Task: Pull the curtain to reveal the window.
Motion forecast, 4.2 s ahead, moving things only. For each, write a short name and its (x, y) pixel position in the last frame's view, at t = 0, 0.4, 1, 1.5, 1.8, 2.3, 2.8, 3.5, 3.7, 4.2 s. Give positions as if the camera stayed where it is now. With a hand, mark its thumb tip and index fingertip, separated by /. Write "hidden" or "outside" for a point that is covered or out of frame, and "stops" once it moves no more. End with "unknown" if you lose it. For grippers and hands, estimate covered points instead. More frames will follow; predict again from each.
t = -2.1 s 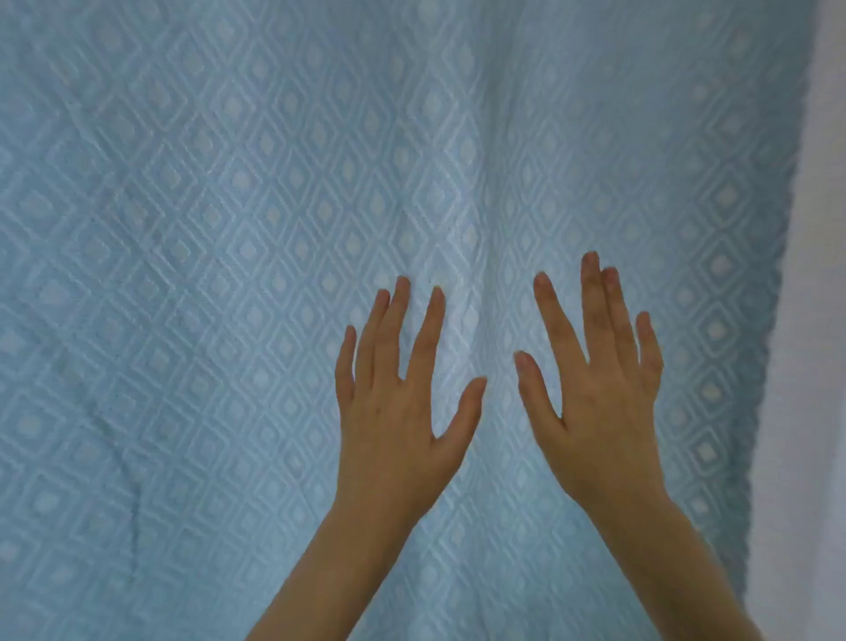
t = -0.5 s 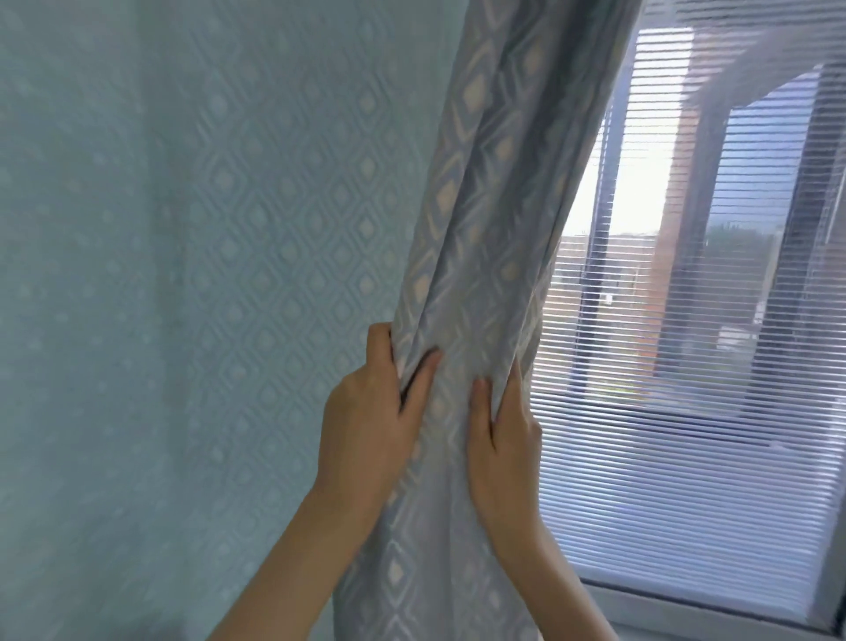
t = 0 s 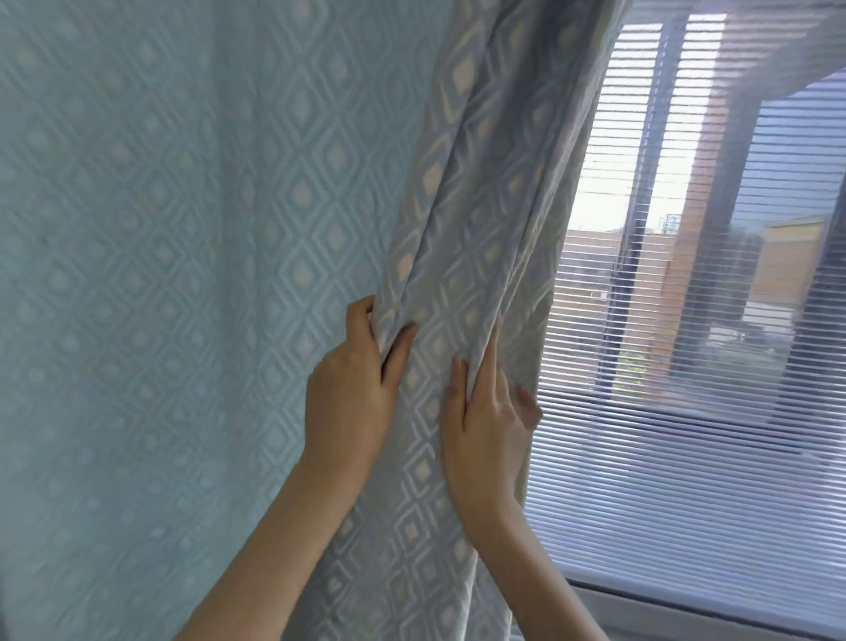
blue diamond-patterned curtain: (330, 304) (260, 294) (138, 273) (46, 263) outside outside outside outside outside outside
left hand: (414, 324)/(385, 308) (330, 304)/(323, 318) (192, 287)/(187, 294) (94, 269)/(94, 272) (47, 266)/(39, 261) outside outside outside outside outside
right hand: (459, 364)/(496, 316) (379, 343)/(408, 304) (245, 319)/(276, 287) (142, 307)/(173, 276) (82, 300)/(122, 273) outside/(2, 252) outside outside outside outside

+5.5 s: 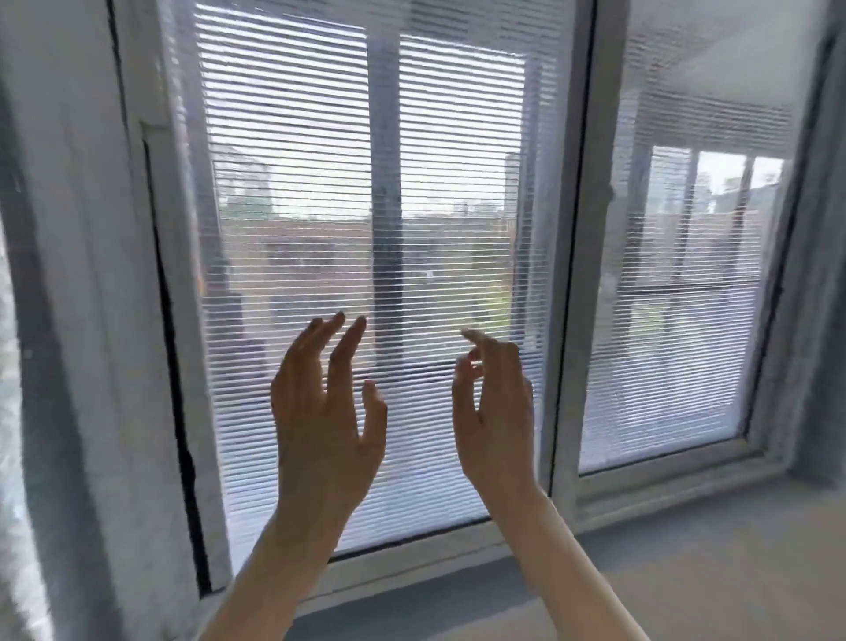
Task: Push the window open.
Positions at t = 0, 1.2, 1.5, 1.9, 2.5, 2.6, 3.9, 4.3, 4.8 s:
sliding window sash with blinds: (687, 251) (687, 251) (687, 251) (687, 251) (687, 251) (687, 251) (722, 291) (722, 289) (710, 288)
left hand: (369, 372)/(356, 315) (756, 356)/(754, 337) (758, 352)/(758, 335) (763, 322)/(764, 299) (770, 316)/(769, 292) (770, 317)/(771, 292) (774, 319)/(773, 293) (773, 318)/(773, 294) (769, 319)/(766, 295)
right hand: (468, 360)/(462, 333) (797, 347)/(789, 341) (789, 342)/(782, 336) (781, 314)/(792, 295) (779, 312)/(803, 301) (778, 312)/(801, 303) (782, 310)/(797, 303) (782, 310)/(796, 304) (776, 312)/(790, 305)

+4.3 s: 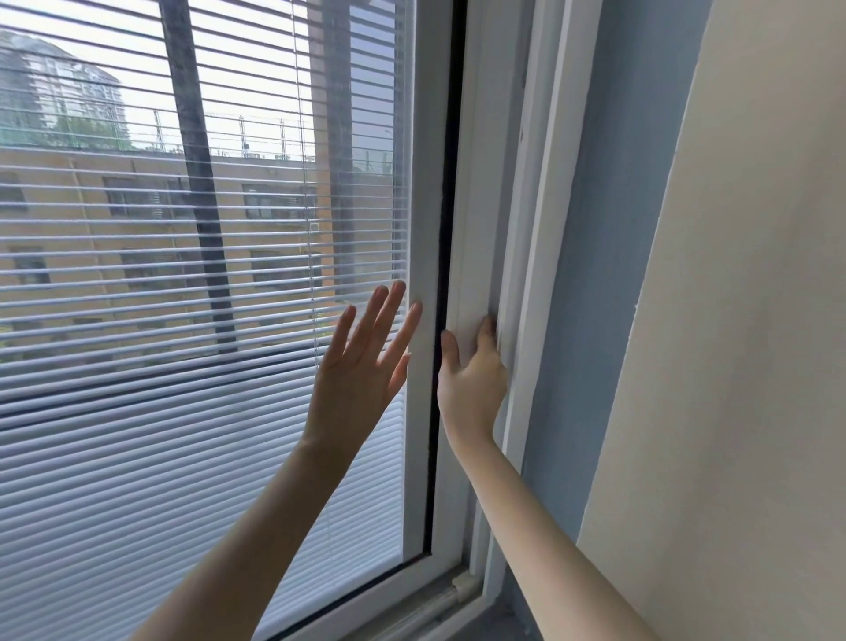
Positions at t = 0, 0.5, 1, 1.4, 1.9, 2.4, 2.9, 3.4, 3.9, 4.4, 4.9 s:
sliding window sash with blinds: (238, 291) (212, 287) (171, 299) (122, 307) (40, 326) outside outside outside outside outside outside
left hand: (419, 352)/(416, 294) (402, 358)/(396, 298) (375, 362)/(373, 303) (334, 371)/(327, 310) (265, 386)/(255, 323) (159, 408)/(146, 339) (18, 437)/outside outside outside outside outside
right hand: (445, 328)/(484, 310) (427, 335)/(469, 314) (403, 328)/(435, 319) (369, 336)/(410, 322) (307, 346)/(365, 330) (212, 363)/(288, 343) (90, 388)/(193, 359) outside/(106, 379) outside outside outside

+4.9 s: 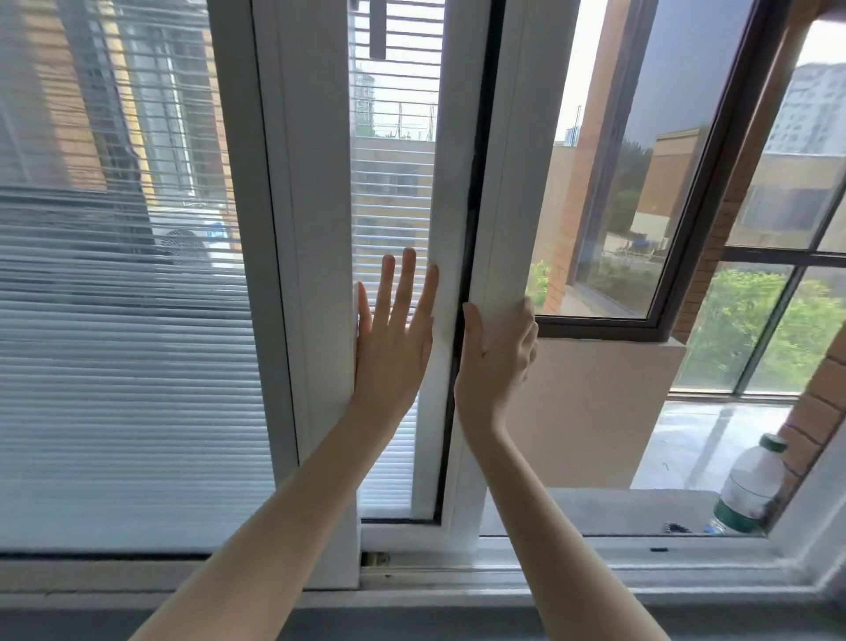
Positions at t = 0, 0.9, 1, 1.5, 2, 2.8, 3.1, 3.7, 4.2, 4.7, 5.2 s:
sliding window sash with blinds: (443, 284) (456, 254) (456, 254) (456, 254) (456, 254) (456, 254) (456, 254) (507, 259) (514, 261) (529, 259) (529, 257)
sliding window sash with blinds and latch: (159, 291) (159, 291) (159, 291) (38, 306) (24, 284) (158, 286) (176, 276) (219, 267) (240, 267) (271, 265) (254, 270)
left hand: (426, 309)/(427, 263) (312, 330)/(272, 274) (307, 328)/(271, 274) (301, 331)/(276, 269) (275, 321)/(293, 273) (370, 336)/(395, 277) (372, 332)/(399, 273) (381, 327)/(397, 279) (404, 323)/(415, 280) (447, 313)/(444, 284) (441, 319)/(446, 283)
right hand: (475, 303)/(523, 293) (318, 409)/(375, 327) (298, 417)/(362, 327) (290, 403)/(358, 333) (295, 408)/(366, 338) (395, 408)/(468, 343) (434, 387)/(533, 315) (438, 365)/(527, 313) (453, 365)/(526, 315) (480, 357)/(527, 312) (480, 357)/(534, 313)

